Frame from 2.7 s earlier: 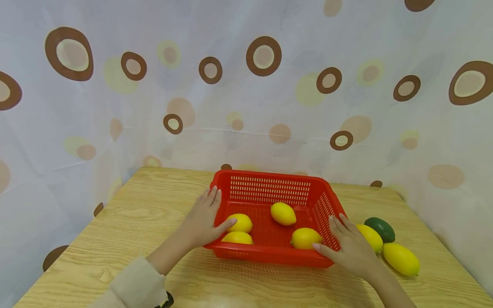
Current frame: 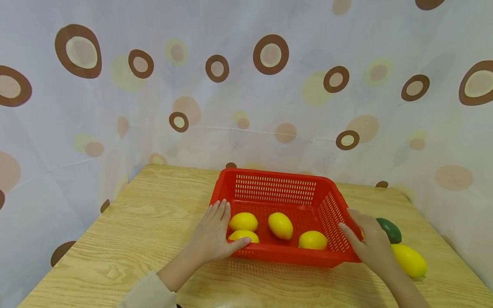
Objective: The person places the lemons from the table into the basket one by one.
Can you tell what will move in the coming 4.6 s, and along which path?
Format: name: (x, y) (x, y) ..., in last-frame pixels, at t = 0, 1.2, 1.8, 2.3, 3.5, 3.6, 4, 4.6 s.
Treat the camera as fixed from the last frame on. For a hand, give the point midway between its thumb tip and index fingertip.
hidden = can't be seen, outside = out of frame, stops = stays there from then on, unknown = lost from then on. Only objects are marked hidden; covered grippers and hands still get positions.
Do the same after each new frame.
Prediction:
yellow lemon: (376, 239) (376, 239) (371, 236) (371, 235) stops
right hand: (345, 215) (372, 225) (370, 230) (369, 230) (363, 232) stops

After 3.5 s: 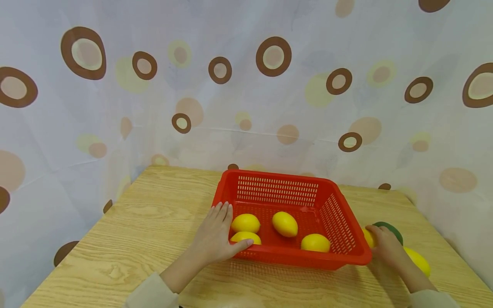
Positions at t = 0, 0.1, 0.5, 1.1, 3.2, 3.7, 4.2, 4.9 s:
yellow lemon: (371, 239) (370, 239) (370, 239) (370, 236) (374, 217) (370, 208) (365, 203) (356, 201)
right hand: (365, 235) (365, 235) (366, 235) (367, 231) (372, 213) (369, 204) (363, 200) (353, 197)

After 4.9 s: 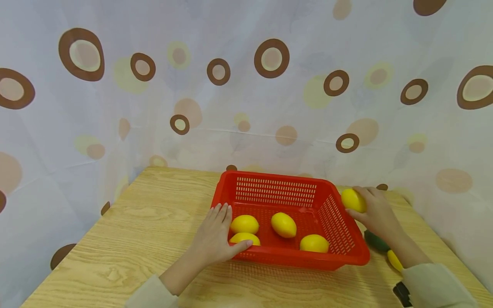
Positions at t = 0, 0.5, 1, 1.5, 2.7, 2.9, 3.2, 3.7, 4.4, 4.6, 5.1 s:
yellow lemon: (354, 201) (345, 201) (338, 202) (331, 206) (318, 217) (317, 220) (316, 221) (316, 223) (306, 227) stops
right hand: (351, 198) (343, 198) (336, 198) (329, 202) (316, 215) (315, 217) (315, 219) (315, 220) (320, 210) (324, 207) (336, 204)

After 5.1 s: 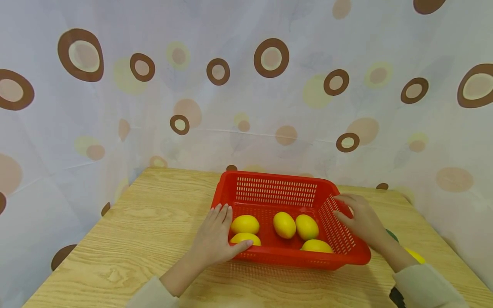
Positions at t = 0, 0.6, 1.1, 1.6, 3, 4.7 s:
right hand: (336, 204) (351, 202) (357, 206) (361, 210) (369, 227) unknown

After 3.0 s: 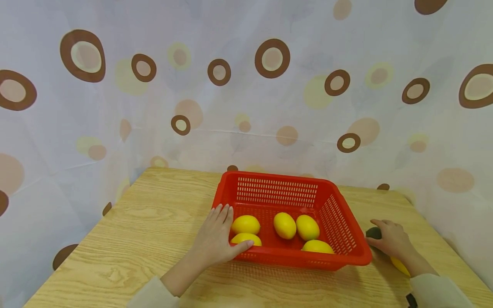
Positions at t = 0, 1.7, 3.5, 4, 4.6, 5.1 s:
dark green lemon: (377, 237) hidden (372, 223) (370, 219) (369, 216) (368, 211)

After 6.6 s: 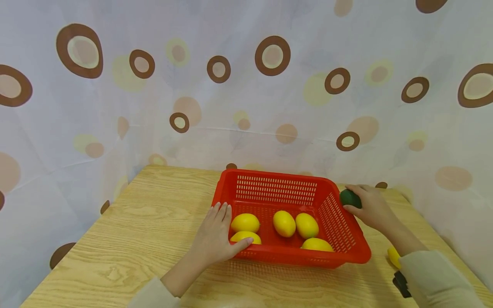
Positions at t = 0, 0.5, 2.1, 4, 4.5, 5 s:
dark green lemon: (351, 199) (341, 200) (324, 210) (313, 228) stops
right hand: (346, 196) (336, 195) (319, 207) (344, 202) (352, 207) (358, 211)

